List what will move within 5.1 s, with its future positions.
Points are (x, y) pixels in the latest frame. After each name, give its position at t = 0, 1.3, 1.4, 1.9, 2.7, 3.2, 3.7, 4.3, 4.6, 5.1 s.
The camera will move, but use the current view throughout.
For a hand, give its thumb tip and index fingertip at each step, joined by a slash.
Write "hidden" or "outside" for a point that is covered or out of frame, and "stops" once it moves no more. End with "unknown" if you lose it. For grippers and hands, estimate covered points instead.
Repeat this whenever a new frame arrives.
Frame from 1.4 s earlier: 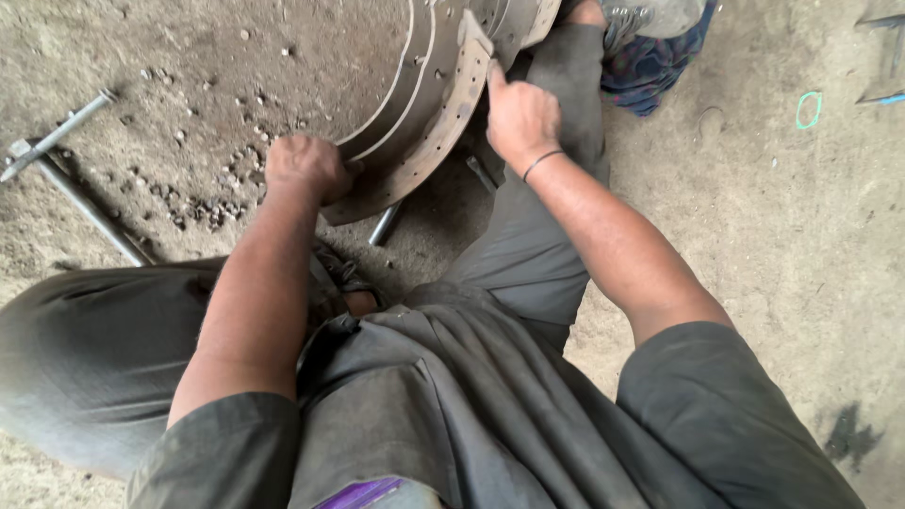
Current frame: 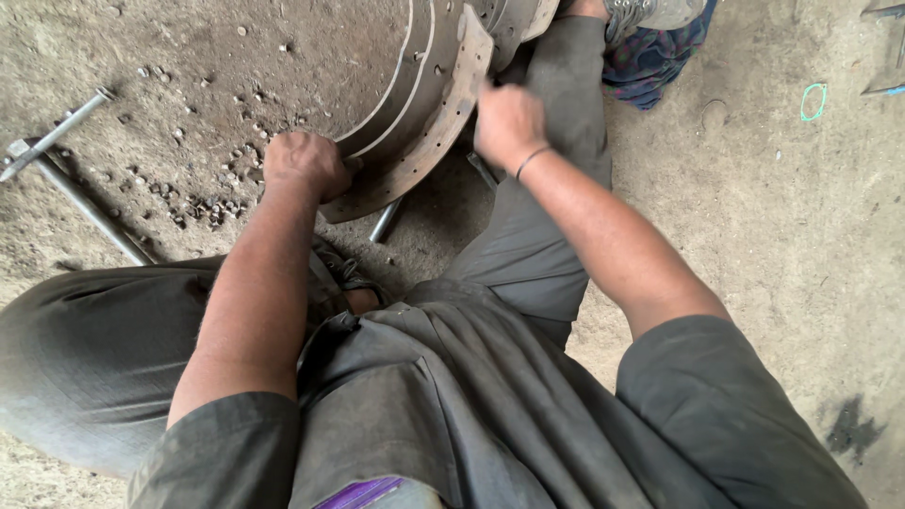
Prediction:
curved rusty metal brake shoe: (424, 107) (419, 110) (419, 113) (418, 110) (419, 105) (367, 56) (386, 61) (394, 84) (378, 76) (377, 81)
thin metal scraper blade: (478, 73) (453, 105) (442, 124) (426, 142) (434, 144) (449, 127) (454, 128) (480, 125) (461, 120) (411, 140)
left hand: (358, 164)/(316, 178) (360, 163)/(312, 178) (360, 164)/(313, 178) (362, 163)/(313, 182) (362, 155)/(309, 173) (278, 31)/(240, 29) (387, 144)/(330, 67) (407, 111)/(405, 119) (422, 112)/(393, 124) (300, 76)/(308, 23)
right hand: (490, 120)/(483, 90) (466, 154)/(455, 124) (458, 163)/(447, 136) (451, 180)/(440, 156) (443, 169)/(441, 140) (447, 160)/(454, 134) (447, 159)/(457, 140) (471, 150)/(481, 135) (431, 163)/(465, 128) (404, 196)/(433, 141)

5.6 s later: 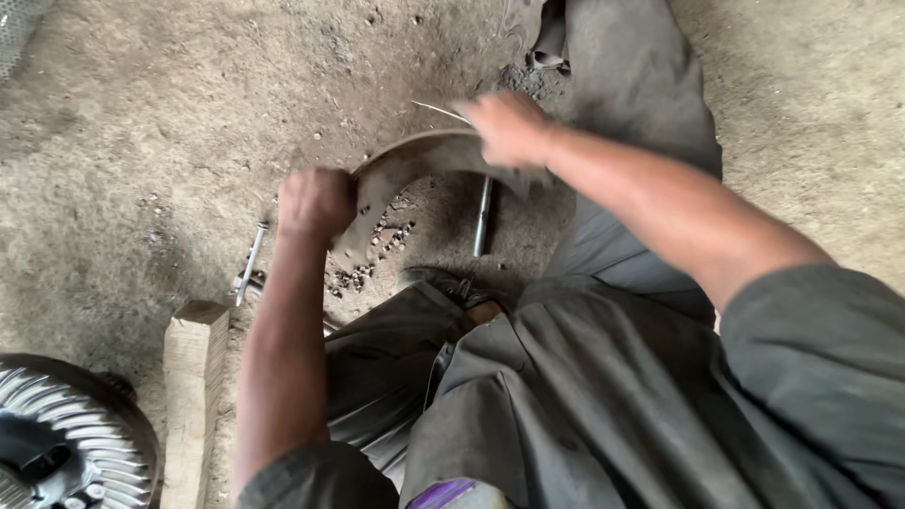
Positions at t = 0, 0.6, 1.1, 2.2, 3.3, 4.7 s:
curved rusty metal brake shoe: (417, 156) (369, 132) (393, 142) (392, 148) (391, 148) (393, 161)
thin metal scraper blade: (443, 112) (471, 142) (474, 80) (431, 119) (445, 107) (429, 131)
left hand: (345, 190)/(338, 206) (324, 190)/(318, 203) (384, 211)/(368, 222) (348, 144)/(363, 156) (351, 143)/(360, 160) (357, 144)/(363, 157)
right hand: (491, 143)/(460, 107) (469, 167)/(470, 164) (480, 102)/(483, 111) (443, 139)/(448, 149) (447, 134)/(455, 142) (449, 156)/(451, 161)

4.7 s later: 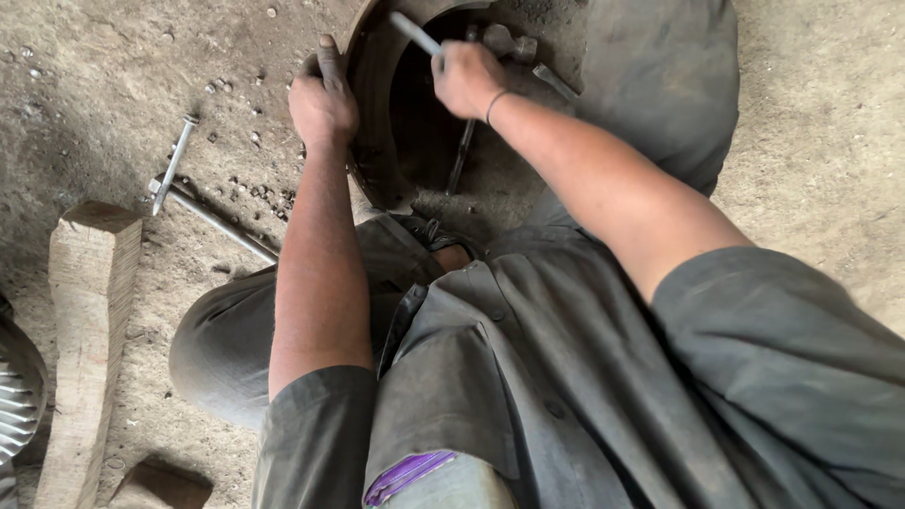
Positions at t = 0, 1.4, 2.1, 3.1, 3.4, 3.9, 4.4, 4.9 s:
curved rusty metal brake shoe: (371, 68) (378, 71) (380, 74) (375, 75) (376, 75) (380, 75) (394, 75) (387, 53)
thin metal scraper blade: (417, 35) (397, 141) (409, 164) (425, 165) (427, 168) (438, 141) (443, 139) (449, 137)
left hand: (328, 35)/(332, 55) (332, 27)/(331, 48) (333, 29)/(337, 46) (332, 29)/(338, 52) (331, 28)/(339, 50) (373, 77)/(333, 95) (409, 148)/(395, 148) (346, 110)/(329, 121)
right hand: (439, 73)/(439, 79) (433, 159)/(435, 155) (444, 167)/(450, 164) (464, 174)/(467, 174) (461, 178)/(468, 175) (463, 152)/(472, 149) (466, 154)/(469, 152) (490, 157)/(487, 154)

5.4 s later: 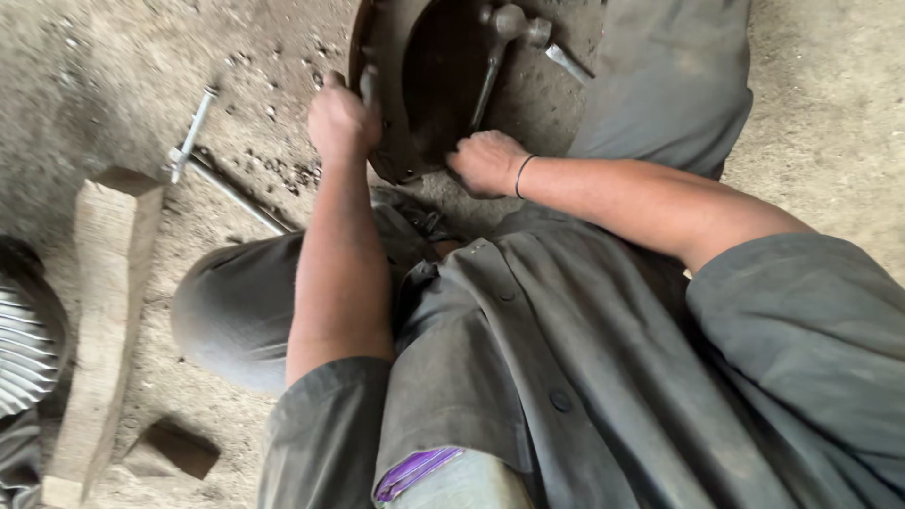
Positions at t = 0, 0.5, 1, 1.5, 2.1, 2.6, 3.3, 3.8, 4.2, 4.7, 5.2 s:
thin metal scraper blade: (436, 161) (436, 154) (433, 145) (416, 118) (411, 95) (417, 60) (396, 120) (395, 79) (422, 7) outside (404, 9)
left hand: (369, 71)/(340, 91) (368, 80)/(340, 89) (375, 83)/(348, 95) (365, 65)/(336, 88) (357, 59)/(336, 84) (360, 56)/(337, 86) (353, 49)/(329, 80) stops
right hand: (464, 167)/(466, 165) (469, 151)/(468, 152) (471, 147)/(469, 147) (463, 141)/(463, 137) (464, 117)/(448, 95) (457, 102)/(444, 94) (453, 116)/(445, 115) (447, 105)/(435, 103) (454, 48)/(444, 37) (460, 42)/(446, 30) (448, 34)/(440, 24)

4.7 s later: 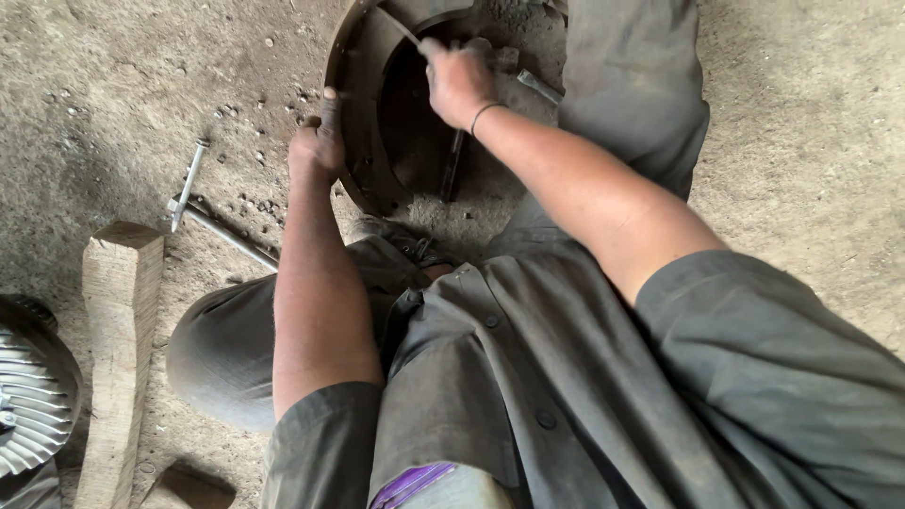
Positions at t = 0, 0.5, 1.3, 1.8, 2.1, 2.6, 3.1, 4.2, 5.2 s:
curved rusty metal brake shoe: (361, 79) (357, 78) (361, 83) (357, 83) (357, 82) (354, 80) (360, 79) (423, 98) (310, 97)
thin metal scraper blade: (400, 28) (376, 50) (428, 46) (443, 17) (426, 37) (440, 13) (473, 15) outside (425, 46)
left hand: (332, 94)/(314, 122) (329, 94)/(316, 119) (332, 95)/(318, 122) (329, 95)/(323, 128) (328, 94)/(323, 126) (329, 93)/(316, 123) (332, 94)/(319, 125) (435, 179)/(406, 143) (291, 114)/(279, 127)
right hand: (432, 75)/(418, 65) (419, 69)/(412, 60) (441, 65)/(447, 66) (456, 42)/(462, 58) (431, 50)/(437, 55) (453, 31)/(462, 45) (474, 32)/(478, 49) (535, 19)/(528, 46) (418, 73)/(421, 80)

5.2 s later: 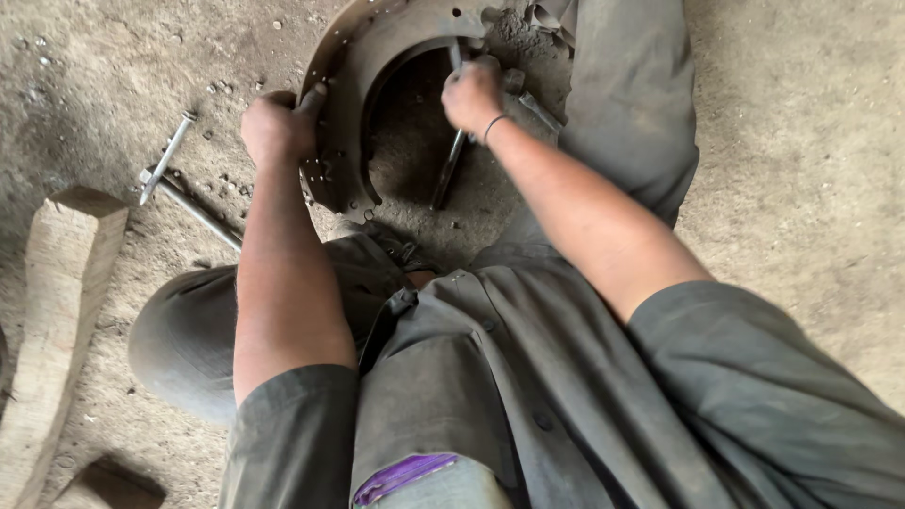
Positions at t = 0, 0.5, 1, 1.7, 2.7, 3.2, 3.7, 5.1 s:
curved rusty metal brake shoe: (344, 82) (328, 79) (307, 68) (296, 50) (413, 105) (422, 99) (353, 80) (355, 69)
thin metal scraper blade: (457, 57) (439, 61) (429, 99) (445, 100) (466, 108) (477, 112) (351, 50) (496, 68)
left hand: (324, 95)/(304, 107) (302, 85)/(269, 102) (243, 59)/(228, 85) (311, 135)/(280, 134) (431, 192)/(417, 191) (407, 104)/(407, 101) (341, 86)/(361, 81) (377, 164)/(382, 171)
right hand: (446, 81)/(447, 88) (445, 94)/(449, 102) (445, 134)/(446, 134) (455, 130)/(460, 132) (422, 67)/(421, 62) (450, 162)/(466, 144) (424, 74)/(409, 68) (490, 107)/(490, 96)

